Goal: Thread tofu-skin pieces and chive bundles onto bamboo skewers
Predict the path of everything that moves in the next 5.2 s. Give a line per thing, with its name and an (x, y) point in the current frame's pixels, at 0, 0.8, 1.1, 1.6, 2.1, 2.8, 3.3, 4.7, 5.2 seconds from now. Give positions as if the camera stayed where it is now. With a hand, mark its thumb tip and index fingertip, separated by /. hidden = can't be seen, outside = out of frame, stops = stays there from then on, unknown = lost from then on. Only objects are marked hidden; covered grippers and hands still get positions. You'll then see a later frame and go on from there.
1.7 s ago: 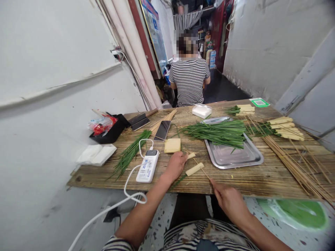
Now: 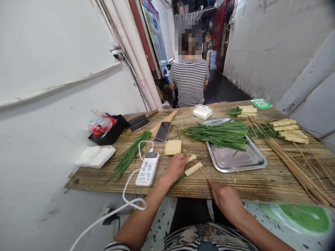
bamboo skewer with tofu-skin chive roll: (194, 169) (192, 164) (191, 164) (212, 158) (232, 156) stops
tofu-skin chive roll: (191, 158) (190, 159) (190, 158) (210, 153) (230, 151) stops
square tofu-skin sheet: (173, 146) (173, 146) (173, 146) (173, 146) (173, 146) (171, 146) (172, 144) (191, 171) (191, 171)
left hand: (189, 160)/(189, 164) (189, 160)/(188, 165) (188, 161)/(190, 162) (209, 155)/(211, 152) (196, 150)/(199, 146) (173, 164)/(177, 164) (171, 164)/(175, 160) (186, 182)/(191, 176) (186, 182)/(190, 176)
right hand: (216, 187)/(208, 179) (208, 179)/(203, 173) (208, 179)/(204, 173) (232, 180)/(226, 169) (254, 175)/(251, 168) (174, 150)/(177, 154) (181, 143)/(180, 144) (242, 147)/(242, 149) (243, 145)/(244, 147)

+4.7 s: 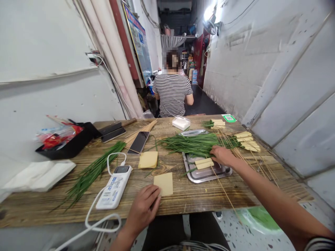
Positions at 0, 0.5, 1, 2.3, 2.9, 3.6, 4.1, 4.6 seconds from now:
small bundle of green chives: hidden hidden (206, 149) (183, 173) (190, 173) (194, 168) (194, 174) (195, 161)
left hand: (158, 197)/(164, 190) (158, 197)/(163, 190) (158, 197)/(163, 189) (201, 161)/(200, 173) (207, 165)/(198, 175) (196, 170)/(186, 181) (198, 160)/(200, 171) (196, 161)/(199, 155)
right hand: (213, 156)/(213, 158) (214, 154)/(215, 156) (215, 152)/(216, 155) (220, 158)/(211, 145) (219, 162)/(210, 148) (202, 167)/(207, 175) (198, 160)/(199, 169) (196, 161)/(197, 173)

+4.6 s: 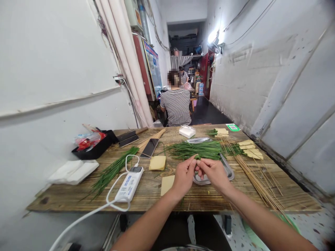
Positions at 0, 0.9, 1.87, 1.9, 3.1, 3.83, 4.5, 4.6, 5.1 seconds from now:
small bundle of green chives: (196, 160) (186, 181) (179, 174) (179, 174) (168, 185) (168, 187) (169, 187) (169, 186) (168, 189)
left hand: (197, 160)/(200, 157) (200, 170)/(193, 177) (180, 154)/(184, 163) (180, 155)/(183, 163) (166, 185)/(168, 185) (164, 190)/(168, 189) (166, 190)/(167, 191) stops
right hand: (197, 160)/(198, 170) (200, 173)/(201, 176) (182, 169)/(179, 165) (181, 170)/(178, 164) (175, 187)/(169, 185) (173, 191)/(171, 188) (172, 190)/(174, 191) (172, 191)/(174, 190) (172, 190)/(171, 194)

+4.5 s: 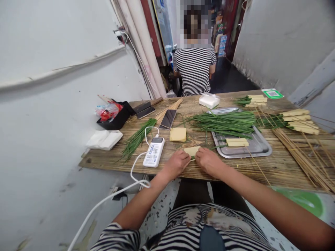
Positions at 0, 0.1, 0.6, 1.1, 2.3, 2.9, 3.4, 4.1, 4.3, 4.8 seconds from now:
small bundle of green chives: (193, 158) (193, 158) (193, 160) (191, 161) (195, 161) (184, 162) (175, 164) hidden hidden hidden

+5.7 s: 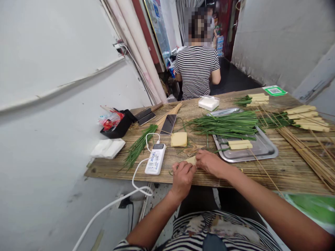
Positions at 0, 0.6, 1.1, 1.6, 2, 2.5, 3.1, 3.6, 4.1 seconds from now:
right hand: (196, 164)/(201, 169) (197, 167)/(199, 168) (197, 164)/(201, 168) (196, 164)/(199, 168) (197, 162)/(200, 165) (200, 171)/(193, 164) (199, 170)/(193, 162) (203, 152)/(190, 145) (197, 156)/(186, 153)

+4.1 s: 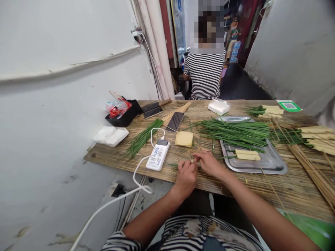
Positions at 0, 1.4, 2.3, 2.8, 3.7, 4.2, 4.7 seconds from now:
bamboo skewer with tofu-skin chive roll: (249, 157) (249, 157) (249, 157) (261, 164) (206, 175) stops
tofu-skin chive roll: (247, 152) (247, 152) (247, 152) (258, 159) (204, 169) stops
square tofu-skin sheet: (195, 162) (195, 160) (199, 158) (200, 158) stops
left hand: (196, 170)/(199, 166) (195, 166)/(197, 162) (194, 161)/(197, 160) (195, 160)/(198, 159) (199, 158)/(199, 161) stops
right hand: (201, 159)/(190, 154) (198, 162)/(197, 164) (252, 175)/(253, 167) (292, 203)/(284, 185) (230, 202)/(221, 187) (228, 201)/(219, 185) (228, 201)/(217, 185)

